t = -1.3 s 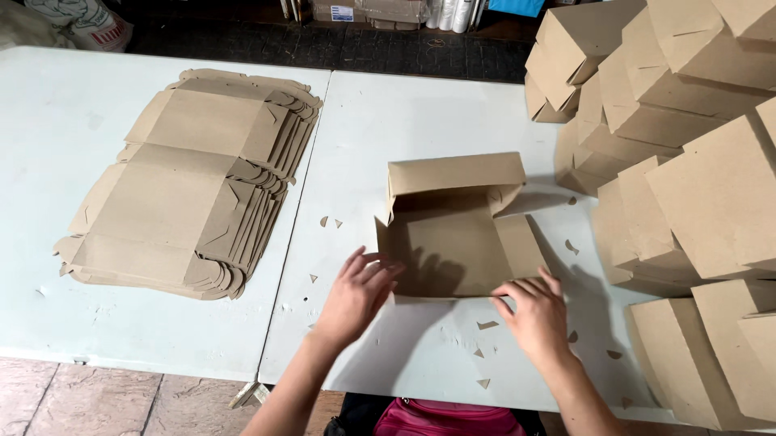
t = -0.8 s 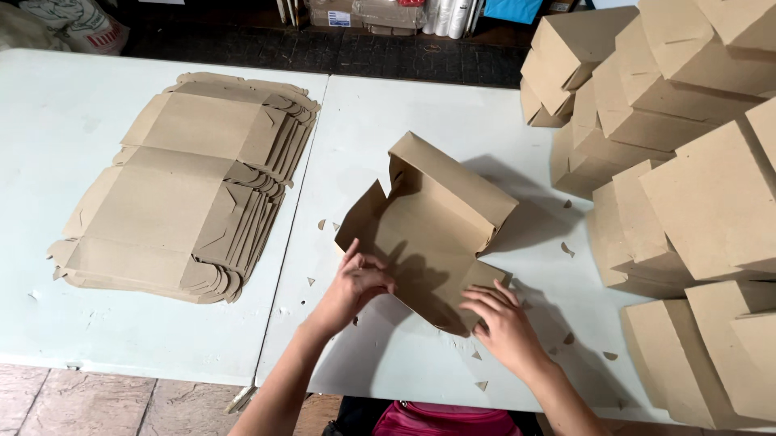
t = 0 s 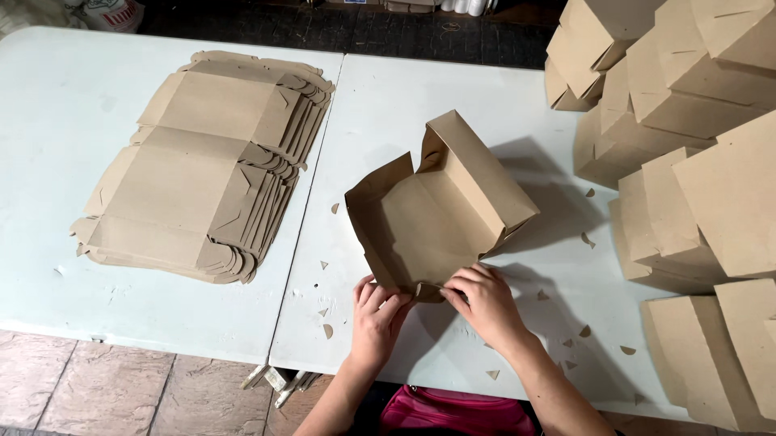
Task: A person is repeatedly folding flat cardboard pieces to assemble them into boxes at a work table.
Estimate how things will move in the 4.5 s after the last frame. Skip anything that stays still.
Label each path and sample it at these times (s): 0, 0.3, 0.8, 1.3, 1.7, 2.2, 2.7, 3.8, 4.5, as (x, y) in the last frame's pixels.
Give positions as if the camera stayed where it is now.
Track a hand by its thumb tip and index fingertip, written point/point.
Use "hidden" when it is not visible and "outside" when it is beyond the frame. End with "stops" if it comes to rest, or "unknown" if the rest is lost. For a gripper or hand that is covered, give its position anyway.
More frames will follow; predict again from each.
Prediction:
brown cardboard box: (436, 212) (438, 211) (447, 205) (449, 204) (438, 206) (459, 236) (489, 254) (478, 257) (23, 207)
left hand: (412, 297)/(407, 301) (413, 301)/(408, 303) (417, 293)/(416, 294) (422, 284)/(417, 285) (414, 283)/(408, 284) (377, 289)/(349, 226) (423, 270)/(401, 231) (430, 248)/(404, 218) outside
right hand: (441, 292)/(447, 292) (439, 288)/(445, 291) (451, 282)/(451, 269) (439, 287)/(438, 279) (514, 274)/(497, 267) (502, 306)/(501, 307) (582, 269)/(580, 245) (533, 268)/(550, 241) (560, 296)/(551, 278)

